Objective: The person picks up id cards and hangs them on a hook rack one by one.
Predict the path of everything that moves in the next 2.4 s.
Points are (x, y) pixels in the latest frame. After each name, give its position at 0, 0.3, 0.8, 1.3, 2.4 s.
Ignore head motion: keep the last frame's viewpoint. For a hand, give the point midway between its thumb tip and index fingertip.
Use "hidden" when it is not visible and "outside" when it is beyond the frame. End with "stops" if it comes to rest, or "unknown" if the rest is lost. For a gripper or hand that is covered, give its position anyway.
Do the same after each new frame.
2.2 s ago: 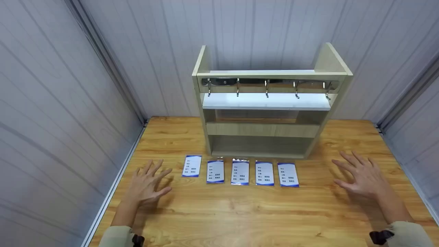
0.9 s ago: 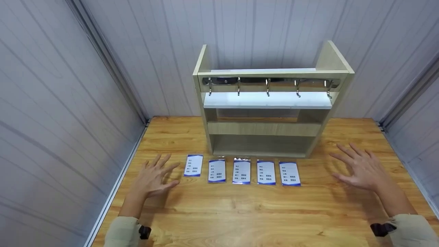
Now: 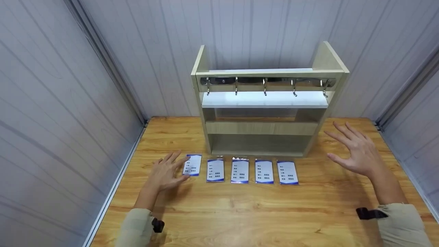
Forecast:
left hand: (187, 165) (189, 164) (192, 162) (197, 161) (196, 159)
right hand: (324, 143) (327, 137) (336, 121) (339, 104) (339, 77)

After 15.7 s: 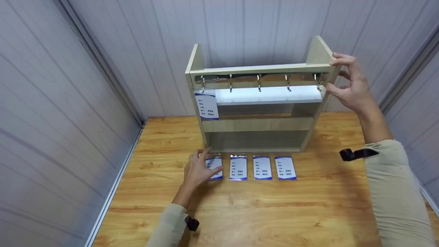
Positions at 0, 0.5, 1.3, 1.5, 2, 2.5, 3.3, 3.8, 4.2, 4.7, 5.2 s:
white and blue ID card: (215, 168) (215, 168) (215, 168) (215, 166) (213, 166) (215, 167) (216, 165) (215, 165) (215, 162) (216, 157) (218, 152)

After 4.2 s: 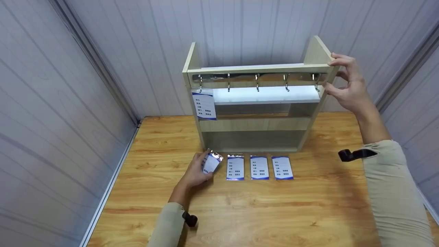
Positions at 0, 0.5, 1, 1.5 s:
white and blue ID card: (212, 163) (213, 157) (216, 152) (220, 145)
left hand: (209, 160) (210, 156) (213, 150) (217, 142)

